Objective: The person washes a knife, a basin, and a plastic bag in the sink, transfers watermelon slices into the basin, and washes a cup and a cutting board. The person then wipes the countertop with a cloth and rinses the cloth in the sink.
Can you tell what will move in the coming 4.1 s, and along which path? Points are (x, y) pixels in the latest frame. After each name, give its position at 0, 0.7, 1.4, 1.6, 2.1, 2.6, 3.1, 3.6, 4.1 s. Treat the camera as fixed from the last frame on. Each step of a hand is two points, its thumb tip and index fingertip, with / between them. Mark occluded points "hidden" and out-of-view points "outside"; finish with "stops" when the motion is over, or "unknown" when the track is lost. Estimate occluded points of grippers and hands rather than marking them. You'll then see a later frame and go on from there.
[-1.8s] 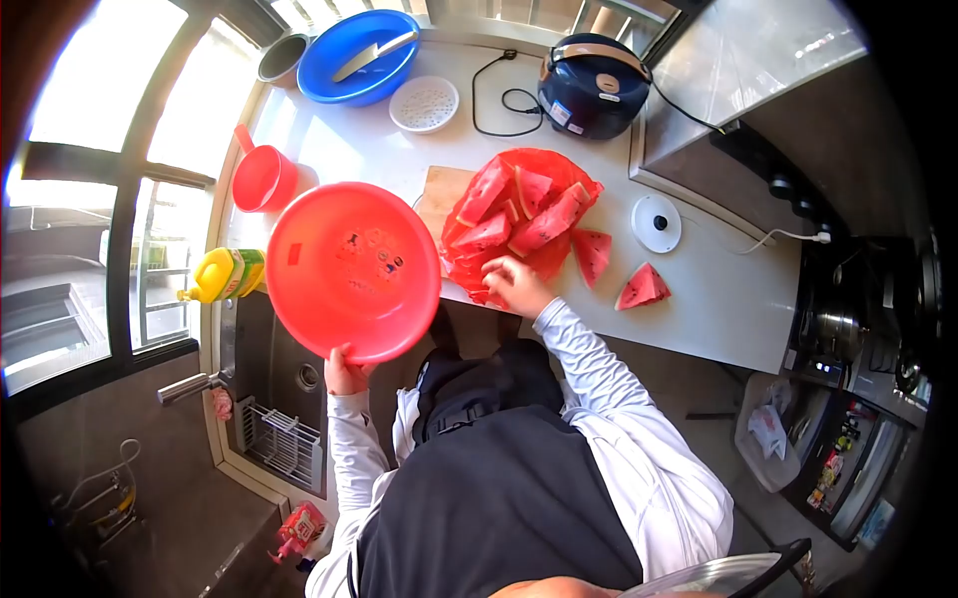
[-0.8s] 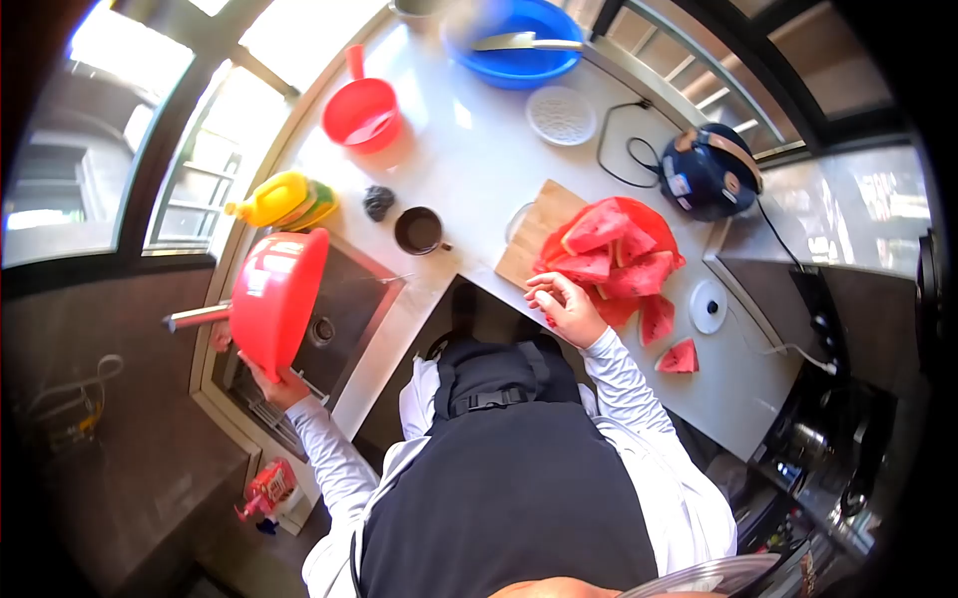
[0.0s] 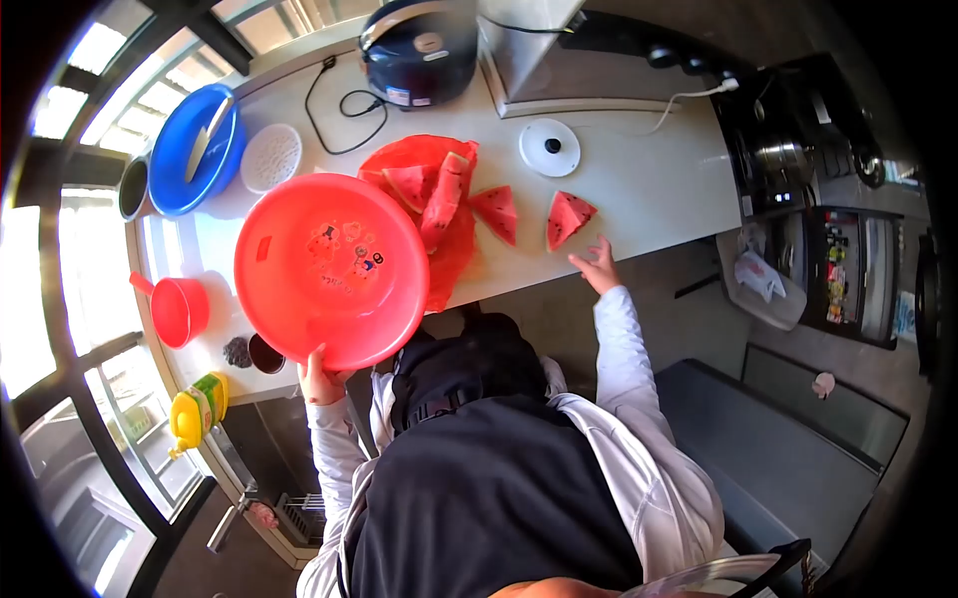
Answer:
red plastic basin: (331, 271) (364, 268) (425, 248) (455, 248) (449, 265) (519, 269) (586, 236) (603, 227) (611, 219)
triangular watermelon slice: (567, 218) (561, 222) (582, 190) (538, 213) (487, 274) (547, 277) (591, 251) (605, 239) (600, 246)
left hand: (320, 347)/(316, 330) (365, 342)/(359, 326) (408, 330)/(402, 311) (435, 328)/(426, 307) (440, 358)/(428, 336) (495, 351)/(483, 327) (563, 265)/(548, 247) (531, 247)/(487, 245) (516, 240)/(491, 233)
right hand: (572, 256)/(600, 233) (590, 201)/(577, 208) (631, 172)/(604, 170) (594, 162)/(565, 176) (506, 235)/(510, 236) (624, 256)/(637, 233) (644, 229)/(639, 223) (640, 178)/(637, 167) (471, 185)/(476, 187)

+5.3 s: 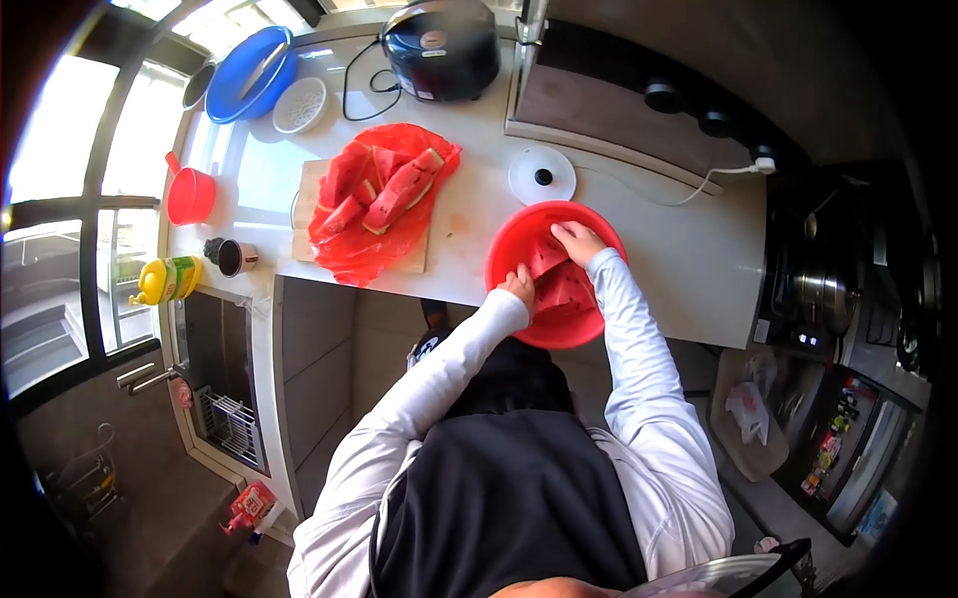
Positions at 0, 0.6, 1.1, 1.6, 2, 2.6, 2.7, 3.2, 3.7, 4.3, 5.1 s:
long watermelon slice: (403, 190) (396, 193) (398, 193) (584, 245) (577, 256) stops
broad watermelon slice: (341, 217) (341, 217) (341, 217) (341, 217) (341, 217) (341, 217) (341, 217) (341, 217) (348, 214) (349, 208) (329, 200)
small watermelon slice: (389, 161) (389, 161) (389, 161) (389, 161) (389, 161) (389, 161) (389, 161) (389, 161) (390, 160) (379, 144) (379, 144)
left hand: (534, 304)/(519, 273) (392, 233)/(369, 219) (396, 242)/(369, 210) (543, 235)/(539, 207) (538, 237)/(538, 213) (541, 231)/(556, 208) (542, 232)/(556, 206) (328, 239)/(304, 217) (342, 233)/(322, 214) (340, 231)/(323, 208) (321, 218)/(312, 212)
right hand: (555, 225)/(558, 225) (425, 143)/(438, 152) (435, 137)/(454, 155) (652, 254)/(629, 260) (611, 265)/(619, 271) (608, 274)/(601, 271) (609, 284)/(607, 280) (465, 209)/(471, 186) (371, 173)/(419, 153) (361, 154)/(408, 143) (374, 148)/(407, 137)

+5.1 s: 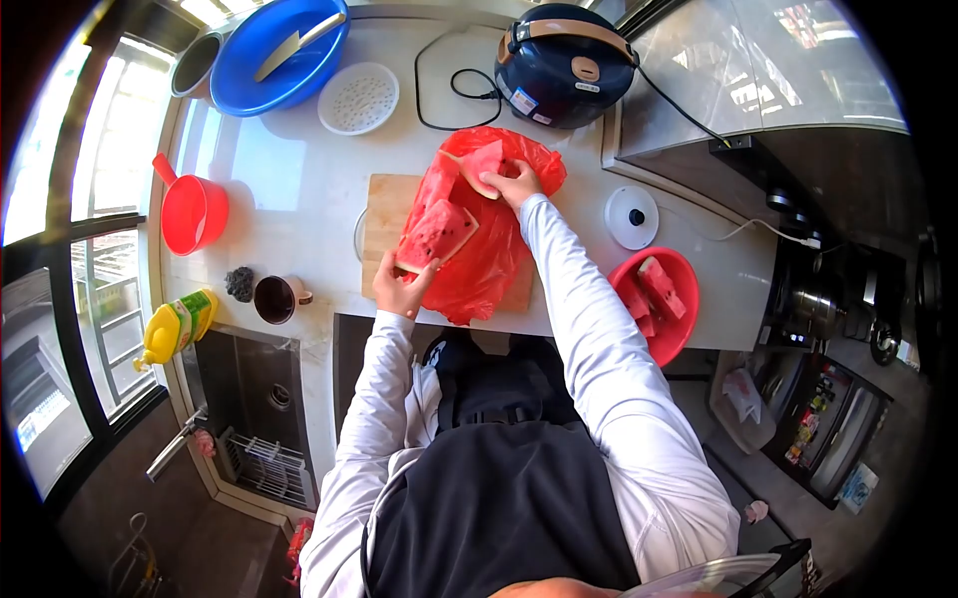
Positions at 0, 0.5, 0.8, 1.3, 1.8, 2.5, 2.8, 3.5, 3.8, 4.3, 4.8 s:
broad watermelon slice: (436, 236) (462, 254) (588, 283) (634, 295) (637, 299) (642, 291) stops
small watermelon slice: (481, 166) (665, 266) (648, 351) (676, 350) (670, 338) (667, 350) stops
long watermelon slice: (436, 187) (436, 187) (436, 187) (436, 187) (436, 187) (436, 187) (436, 187) (435, 193) (459, 203) (681, 305) (687, 290)
left hand: (434, 263)/(413, 251) (451, 289)/(435, 267) (576, 309)/(566, 278) (630, 321)/(618, 303) (633, 327)/(618, 314) (643, 330)/(631, 302) (478, 293)/(455, 282) (426, 233)/(407, 203) (432, 253)/(417, 216) (658, 316)/(664, 289) (679, 298)/(685, 278)
right hand: (483, 174)/(509, 160) (667, 286)/(683, 255) (649, 365)/(674, 348) (674, 354)/(693, 358) (669, 348)/(690, 355) (670, 364)/(690, 361) (699, 359)/(704, 356) (438, 138)/(452, 155) (508, 127)/(489, 160) (747, 307)/(710, 302) (732, 306)/(695, 296)

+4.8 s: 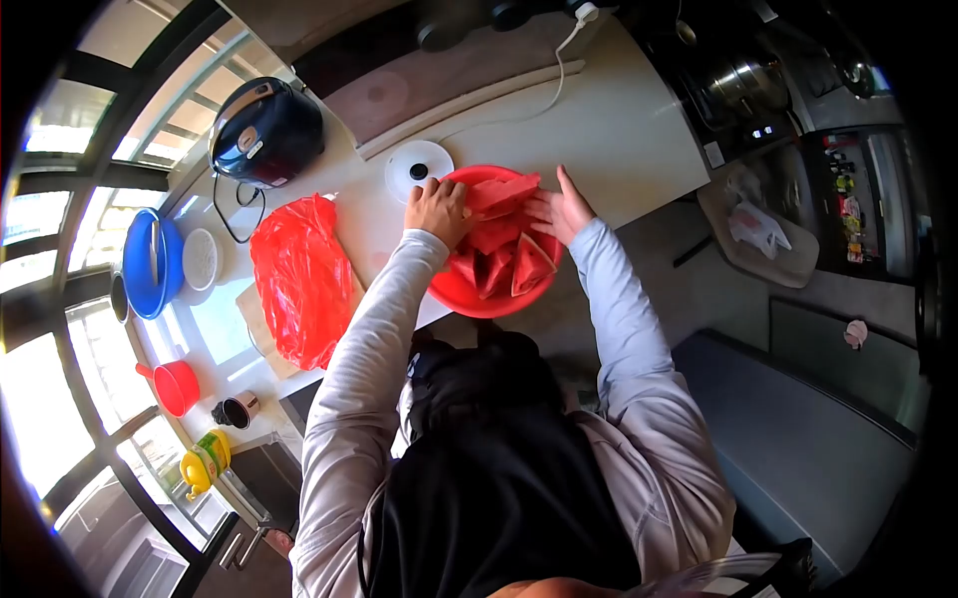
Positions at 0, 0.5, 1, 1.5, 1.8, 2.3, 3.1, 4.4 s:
red plastic bag: (302, 278) (302, 278) (287, 297) (232, 334) (236, 391) (269, 505) (288, 505) (296, 491)
left hand: (472, 215)/(461, 192) (392, 279)/(368, 258) (285, 358)/(279, 356) (215, 395)/(212, 392) (227, 465)/(213, 464) (279, 538)/(265, 548) (282, 533)/(280, 531) (277, 502)/(274, 497)
right hand: (560, 166)/(523, 189) (579, 207)/(562, 201) (334, 314)/(331, 301) (275, 273)/(284, 250) (196, 374)/(206, 347) (236, 486)/(234, 487) (268, 522)/(255, 504) (288, 507)/(280, 495)

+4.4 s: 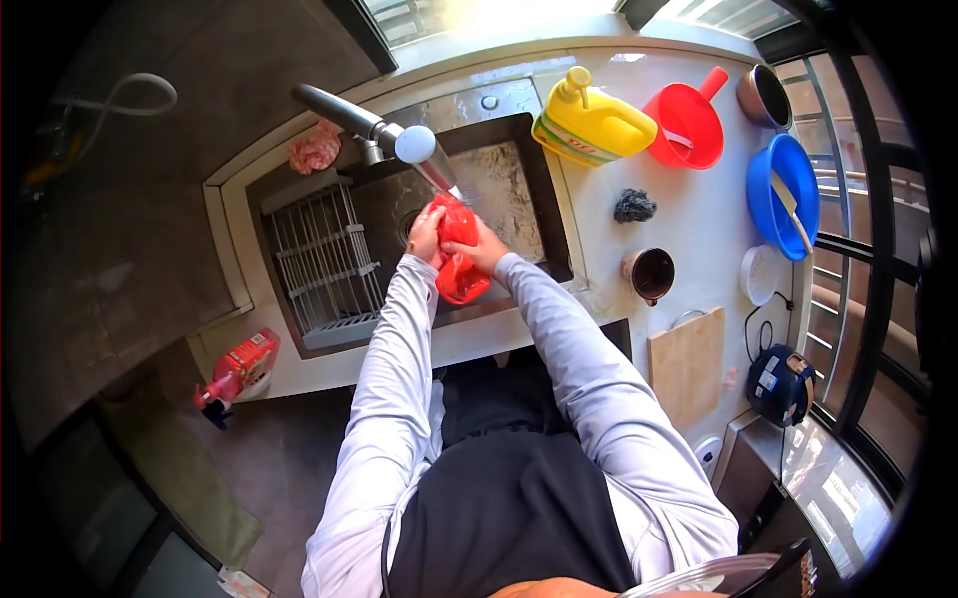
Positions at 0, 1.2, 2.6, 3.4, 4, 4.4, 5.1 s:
red plastic bag: (457, 250) (404, 278) (376, 276) (415, 292) (417, 302) (430, 288) (420, 296)
left hand: (440, 207)/(447, 198) (418, 289)/(405, 266) (345, 274)/(336, 250) (362, 302)/(354, 274) (364, 306)/(354, 272) (366, 285)/(372, 278) (380, 287)/(381, 274)
right hand: (445, 247)/(453, 218) (404, 263)/(413, 235) (459, 228)/(459, 202) (500, 240)/(497, 227) (503, 248)/(502, 231) (510, 236)/(509, 223) (473, 287)/(480, 214)

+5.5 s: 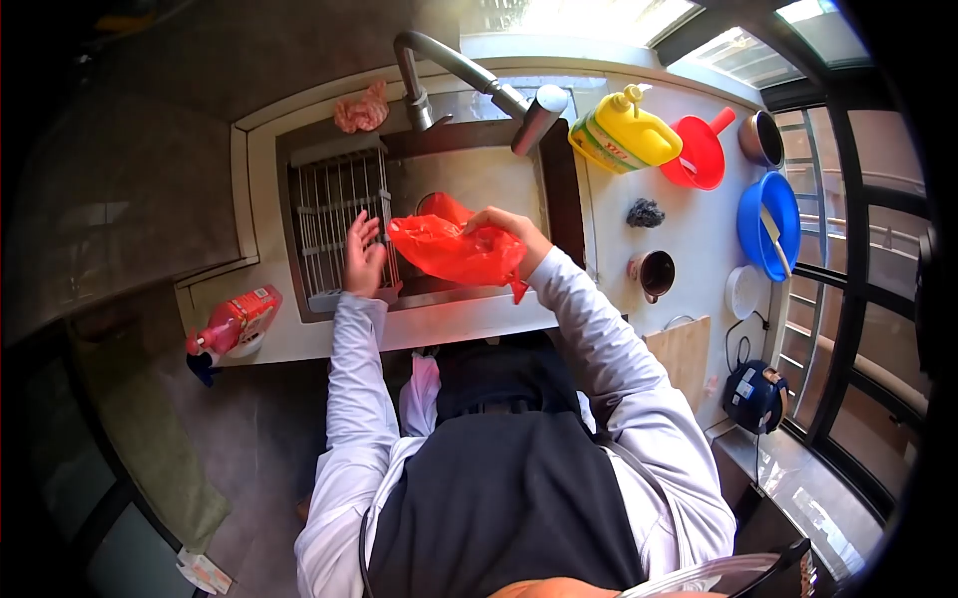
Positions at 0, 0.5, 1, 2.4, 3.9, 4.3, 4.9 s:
red plastic bag: (455, 248) (483, 210) (471, 215) (478, 206) (471, 218) (469, 226) (480, 211)
left hand: (403, 262)/(391, 218) (399, 198)/(392, 195) (425, 210)/(418, 195) (386, 219)/(393, 204) (385, 218)/(392, 205) (391, 231)/(395, 216) (397, 251)/(401, 248)
right hand: (478, 258)/(473, 233) (557, 226)/(552, 198) (518, 198)/(519, 188) (564, 192)/(561, 180) (556, 199)/(552, 178) (547, 212)/(540, 197) (541, 235)/(542, 234)

